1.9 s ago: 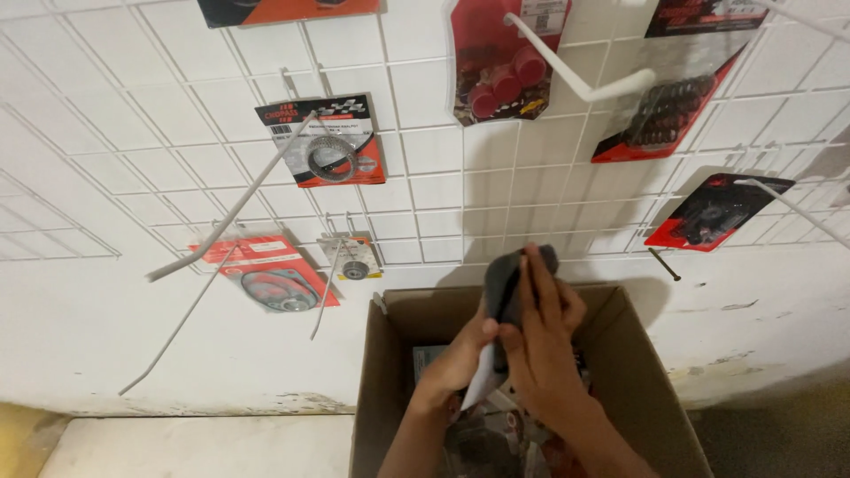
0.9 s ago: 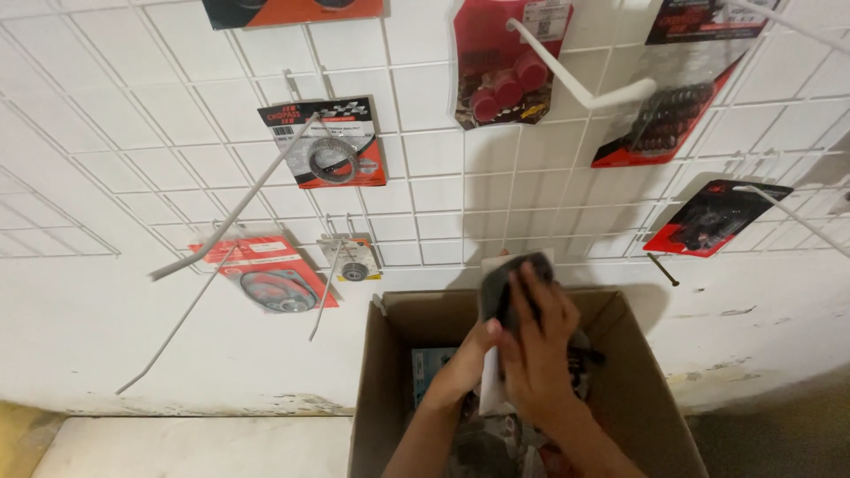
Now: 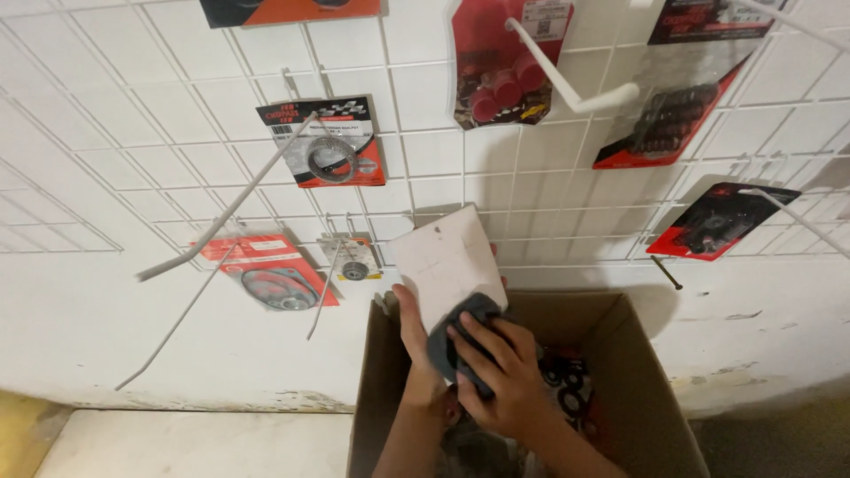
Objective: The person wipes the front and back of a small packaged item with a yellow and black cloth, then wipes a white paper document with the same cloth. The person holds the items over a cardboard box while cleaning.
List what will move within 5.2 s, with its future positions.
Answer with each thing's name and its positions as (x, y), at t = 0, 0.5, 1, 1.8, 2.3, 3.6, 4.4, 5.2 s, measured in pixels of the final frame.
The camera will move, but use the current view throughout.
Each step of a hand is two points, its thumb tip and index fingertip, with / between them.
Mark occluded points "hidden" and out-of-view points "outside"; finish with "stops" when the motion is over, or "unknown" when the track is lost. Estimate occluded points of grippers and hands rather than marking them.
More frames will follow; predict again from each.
white-backed product card: (452, 285) (485, 294) (479, 297) (436, 291) (463, 285) (499, 296) (509, 317) (502, 334)
dark cloth with yellow patch: (465, 343) (486, 342) (476, 350) (482, 328) (464, 351) (481, 318) (504, 294) (515, 281)
left hand: (399, 297)/(442, 276) (437, 301)/(477, 282) (437, 297)/(495, 271) (380, 300)/(441, 252) (404, 301)/(466, 264) (449, 306)/(476, 284) (469, 309)/(506, 291) (480, 303)/(513, 284)
right hand: (465, 371)/(457, 328) (471, 377)/(468, 338) (473, 375)/(465, 343) (475, 358)/(467, 325) (455, 374)/(446, 341) (472, 340)/(468, 306) (495, 316)/(497, 279) (502, 302)/(502, 267)

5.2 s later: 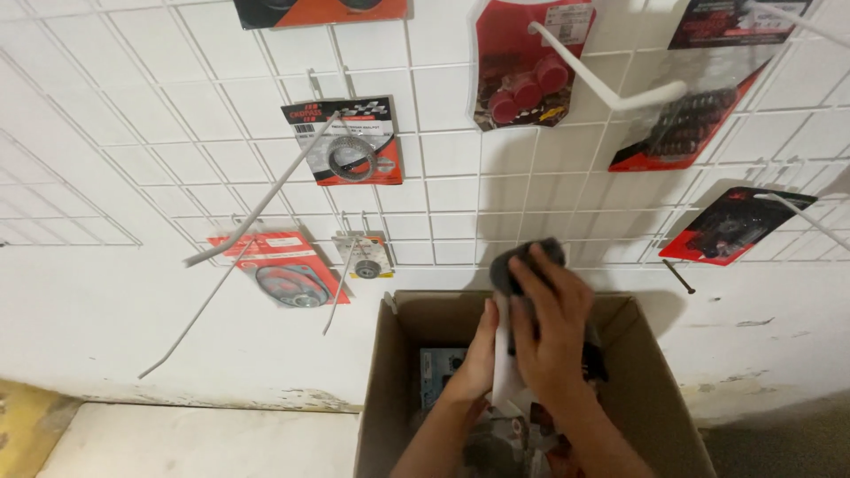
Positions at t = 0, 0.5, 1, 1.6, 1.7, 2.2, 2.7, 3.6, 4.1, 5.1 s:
white-backed product card: (509, 335) (500, 315) (487, 299) (451, 289) (453, 289) (462, 285) (467, 295) (502, 317) (473, 308) (498, 309)
dark cloth with yellow patch: (523, 281) (491, 301) (478, 321) (505, 323) (491, 336) (478, 348) (499, 333) (595, 320) (556, 317) (503, 306)
left hand: (487, 304)/(520, 285) (459, 299)/(498, 283) (436, 291)/(498, 291) (414, 300)/(447, 263) (413, 299)/(450, 265) (412, 299)/(459, 258) (424, 308)/(467, 256) (461, 301)/(491, 287) (431, 310)/(468, 283) (470, 299)/(518, 283)
right hand: (511, 303)/(511, 268) (478, 326)/(477, 294) (470, 346)/(468, 322) (493, 349)/(489, 318) (481, 364)/(477, 335) (469, 376)/(459, 345) (488, 357)/(481, 323) (634, 313)/(628, 276) (596, 308)/(558, 297) (490, 334)/(495, 291)

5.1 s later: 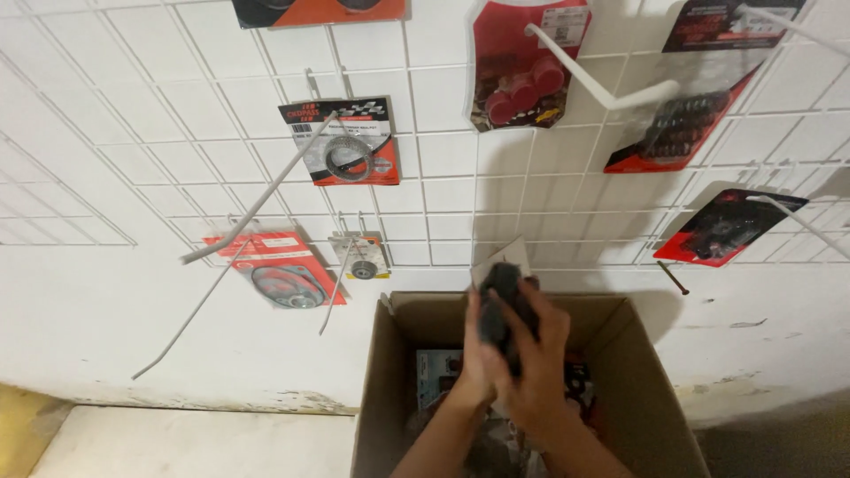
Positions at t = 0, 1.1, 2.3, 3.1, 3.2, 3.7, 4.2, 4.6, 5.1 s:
white-backed product card: (499, 312) (512, 340) (518, 337) (516, 334) (501, 329) (493, 314) (471, 305) (460, 296) (456, 298)
dark cloth with yellow patch: (505, 309) (525, 282) (519, 295) (510, 306) (526, 286) (478, 344) (470, 353) (471, 379) (488, 348)
left hand: (471, 302)/(520, 286) (484, 299)/(516, 279) (492, 303)/(517, 286) (485, 300)/(515, 285) (469, 291)/(504, 280) (435, 283)/(503, 270) (417, 283)/(490, 279) (406, 291)/(432, 273) (390, 294)/(436, 247)
right hand: (492, 337)/(497, 294) (518, 310)/(521, 277) (515, 325)/(519, 291) (503, 334)/(503, 301) (519, 319)/(516, 291) (479, 378)/(455, 352) (469, 376)/(452, 365) (468, 402)/(455, 389) (487, 377)/(477, 355)

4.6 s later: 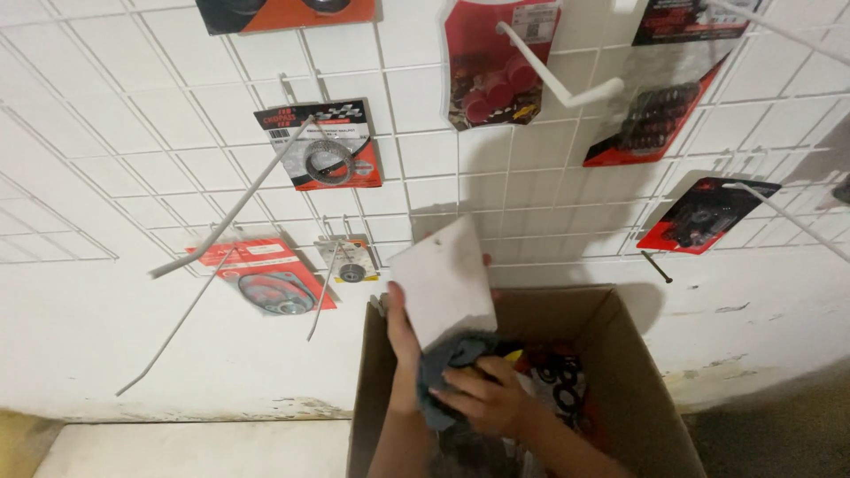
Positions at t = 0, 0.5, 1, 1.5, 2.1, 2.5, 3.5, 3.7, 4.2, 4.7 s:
white-backed product card: (446, 293) (440, 295) (458, 303) (492, 318) (486, 319) (486, 325) (494, 342) (497, 335) (495, 340) (470, 303)
dark cloth with yellow patch: (458, 374) (474, 343) (512, 289) (500, 307) (516, 280) (517, 273) (513, 282) (544, 263) (521, 276) (459, 357)
left hand: (392, 290)/(419, 272) (375, 293)/(419, 245) (405, 300)/(446, 258) (446, 299)/(494, 272) (445, 293)/(491, 278) (449, 292)/(486, 277) (481, 298)/(506, 279) (472, 296)/(500, 276) (477, 297)/(503, 272) (419, 277)/(493, 266)
right hand: (456, 397)/(443, 385) (474, 371)/(463, 351) (509, 328)/(500, 300) (506, 342)/(493, 313) (512, 320)/(506, 289) (511, 311)/(509, 282) (511, 319)/(514, 290) (530, 299)/(540, 276) (515, 314)/(520, 289) (465, 380)/(447, 360)

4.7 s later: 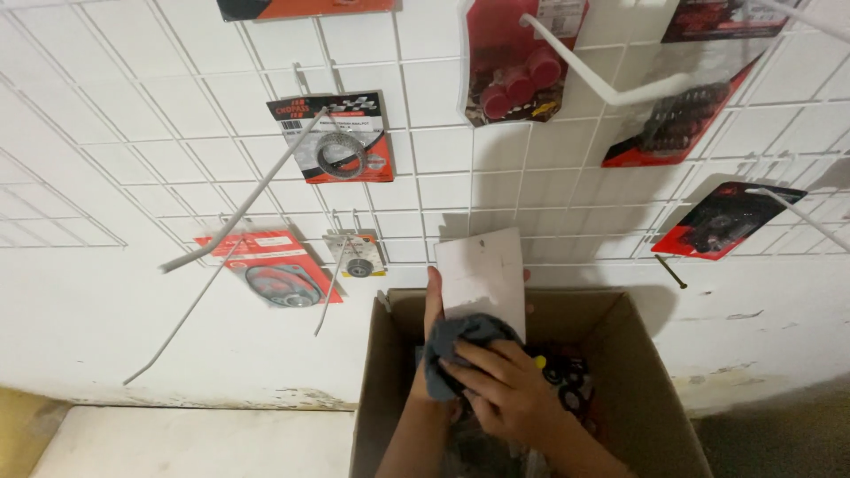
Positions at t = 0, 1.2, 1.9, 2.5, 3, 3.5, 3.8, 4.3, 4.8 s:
white-backed product card: (482, 299) (494, 317) (487, 306) (478, 299) (458, 294) (451, 297) (475, 301) (492, 315) (500, 325)
dark cloth with yellow patch: (470, 353) (535, 260) (497, 331) (479, 365) (486, 346) (514, 304) (488, 330) (535, 278) (534, 278)
left hand: (431, 270)/(506, 262) (434, 271)/(509, 283) (442, 276)/(503, 287) (428, 274)/(474, 267) (397, 295)/(449, 261) (394, 294)/(443, 257) (419, 294)/(481, 261) (445, 294)/(489, 273) (461, 295)/(503, 281)
right hand: (475, 376)/(458, 356) (524, 299)/(519, 285) (497, 361)/(492, 340) (483, 386)/(473, 370) (489, 376)/(480, 358) (506, 345)/(507, 325) (496, 365)/(485, 343) (527, 319)/(530, 295) (523, 316)/(527, 293)

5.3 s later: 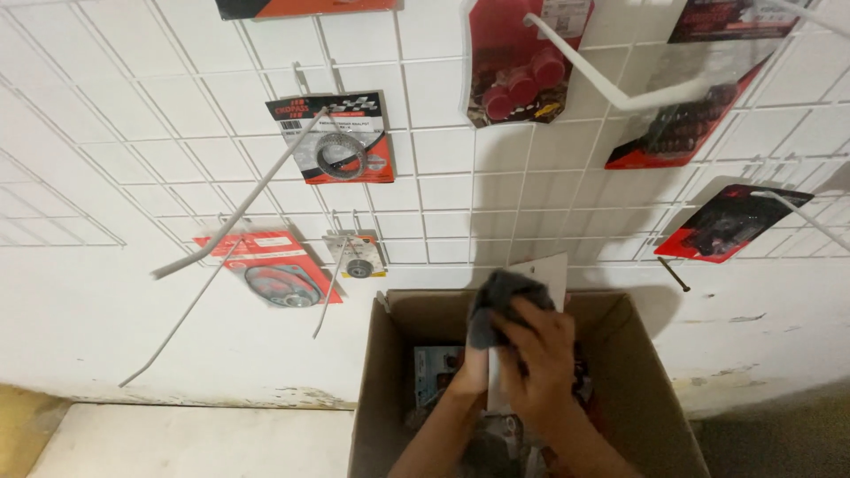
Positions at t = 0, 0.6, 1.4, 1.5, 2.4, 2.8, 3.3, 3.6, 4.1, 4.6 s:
white-backed product card: (521, 329) (513, 331) (511, 335) (505, 342) (478, 300) (486, 304) (464, 295) (483, 301) (514, 314) (511, 334)
dark cloth with yellow patch: (509, 307) (555, 265) (554, 264) (527, 286) (473, 371) (481, 364) (465, 387) (488, 345) (484, 350) (528, 297)
left hand: (479, 301)/(513, 293) (473, 299)/(512, 286) (477, 303)/(513, 279) (484, 304)/(511, 271) (429, 281)/(509, 277) (435, 287)/(494, 275) (397, 303)/(436, 274) (422, 302)/(473, 271) (457, 302)/(490, 297) (474, 308)/(507, 292)
right hand: (507, 338)/(507, 314) (540, 306)/(546, 281) (541, 301)/(551, 277) (518, 322)/(525, 296) (478, 401)/(462, 387) (485, 394)/(472, 379) (471, 412)/(459, 400) (487, 375)/(487, 358) (486, 377)/(480, 358) (525, 334)/(531, 311)

